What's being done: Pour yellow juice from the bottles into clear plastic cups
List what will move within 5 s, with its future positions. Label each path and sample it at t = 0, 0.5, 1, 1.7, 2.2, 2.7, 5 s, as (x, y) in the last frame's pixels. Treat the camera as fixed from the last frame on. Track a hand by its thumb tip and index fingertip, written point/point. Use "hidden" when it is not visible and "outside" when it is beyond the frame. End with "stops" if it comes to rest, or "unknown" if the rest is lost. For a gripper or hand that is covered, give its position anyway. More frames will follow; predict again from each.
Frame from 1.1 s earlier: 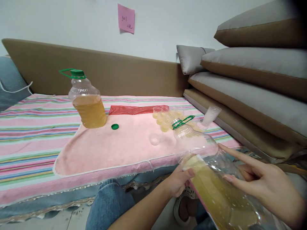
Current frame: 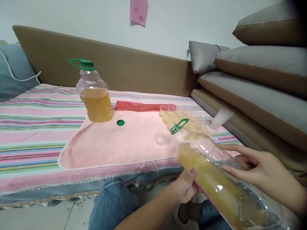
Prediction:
open plastic juice bottle with green handle: (218, 178) (220, 178) (217, 175) (217, 174) (216, 173) (216, 172) (215, 169)
left hand: (195, 169)/(211, 164) (193, 169)/(213, 165) (190, 166)/(212, 164) (190, 165)/(211, 164) (188, 165)/(211, 163) (188, 165)/(211, 162) (188, 162)/(208, 160)
right hand: (219, 163)/(217, 149) (215, 161)/(214, 148) (214, 159)/(212, 145) unknown

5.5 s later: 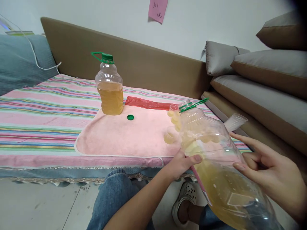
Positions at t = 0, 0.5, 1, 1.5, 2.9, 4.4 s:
open plastic juice bottle with green handle: (218, 166) (162, 133) (113, 109) (107, 113) (108, 106) (108, 106)
clear plastic cup: (170, 135) (170, 135) (170, 135) (170, 135) (172, 135) (186, 133)
left hand: (204, 156)/(204, 141) (157, 141)/(153, 121) (106, 114)/(103, 103) (100, 114)/(95, 103) (173, 140)/(169, 133) (184, 138)/(182, 129)
right hand: (227, 158)/(228, 135) (175, 148)/(183, 124) (122, 118)/(129, 98) (115, 118)/(120, 101) (178, 150)/(174, 136) (189, 151)/(186, 141)

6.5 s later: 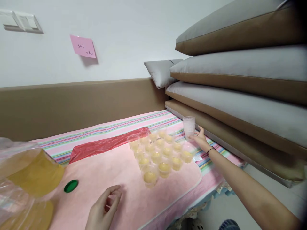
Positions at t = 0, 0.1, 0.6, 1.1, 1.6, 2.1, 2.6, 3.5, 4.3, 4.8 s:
open plastic juice bottle with green handle: (17, 208) (17, 208) (17, 208) (17, 208) (17, 208) (17, 208) (17, 208) (17, 208) (26, 216) (51, 201)
clear plastic cup: hidden (195, 125) (194, 124) (195, 123) (196, 124) (197, 110) (139, 167) (128, 201) (125, 203) (125, 203)
left hand: (122, 192)/(121, 189) (123, 192)/(121, 190) (125, 193)/(123, 190) (124, 192)/(123, 189) (124, 192)/(123, 189) (121, 192)/(121, 188) (106, 204)/(110, 195) outside/(59, 229) outside outside

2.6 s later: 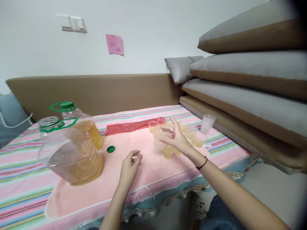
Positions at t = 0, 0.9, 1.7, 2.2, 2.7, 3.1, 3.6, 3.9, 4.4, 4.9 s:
open plastic juice bottle with green handle: (72, 155) (72, 155) (90, 158) (110, 147) (162, 174) (195, 191) (213, 208) (211, 211) (205, 209) (206, 205)
clear plastic cup: (161, 139) (153, 160) stops
left hand: (142, 155)/(141, 153) (116, 165)/(118, 160) (42, 184)/(54, 176) (48, 178)/(69, 160) (144, 215)/(153, 173) (178, 220)/(181, 178) (197, 228)/(207, 201) (191, 225)/(208, 203) (184, 220)/(202, 198) (180, 214)/(201, 197)
right hand: (160, 139)/(170, 116) (144, 160)/(153, 136) (68, 175)/(93, 136) (80, 174)/(113, 127) (152, 198)/(168, 140) (193, 200)/(198, 157) (213, 207)/(253, 227) (205, 205)/(246, 223) (194, 183)/(222, 200) (185, 177)/(212, 188)

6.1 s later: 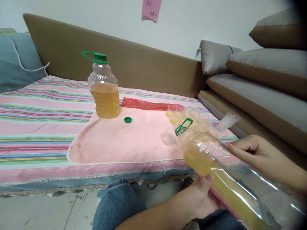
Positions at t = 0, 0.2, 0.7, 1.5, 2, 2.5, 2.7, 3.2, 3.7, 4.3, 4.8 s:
open plastic juice bottle with green handle: (229, 180) (229, 179) (227, 177) (227, 177) (227, 177) (226, 176) (226, 175) (226, 175) (226, 175) (226, 174) (226, 172)
left hand: (209, 177)/(232, 174) (208, 178)/(234, 175) (208, 176)/(235, 174) (209, 177)/(233, 175) (208, 177)/(233, 174) (208, 175)/(232, 171) (208, 175)/(233, 171) (206, 174)/(233, 170) (207, 175)/(235, 173) (207, 175)/(235, 173) (209, 168)/(216, 162)

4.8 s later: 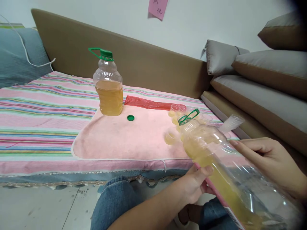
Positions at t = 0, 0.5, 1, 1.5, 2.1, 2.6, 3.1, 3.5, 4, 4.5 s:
open plastic juice bottle with green handle: (229, 172) (199, 163) (133, 124) (108, 115) (106, 114) (99, 108) (100, 105) stops
clear plastic cup: (170, 136) (170, 136) (170, 136) (170, 136) (170, 136) (170, 136) (170, 136) (170, 136) (171, 136) (165, 119)
left hand: (212, 168)/(219, 163) (202, 172)/(195, 143) (132, 149)/(129, 118) (106, 131)/(103, 115) (100, 124)/(92, 108) (104, 124)/(84, 100) unknown

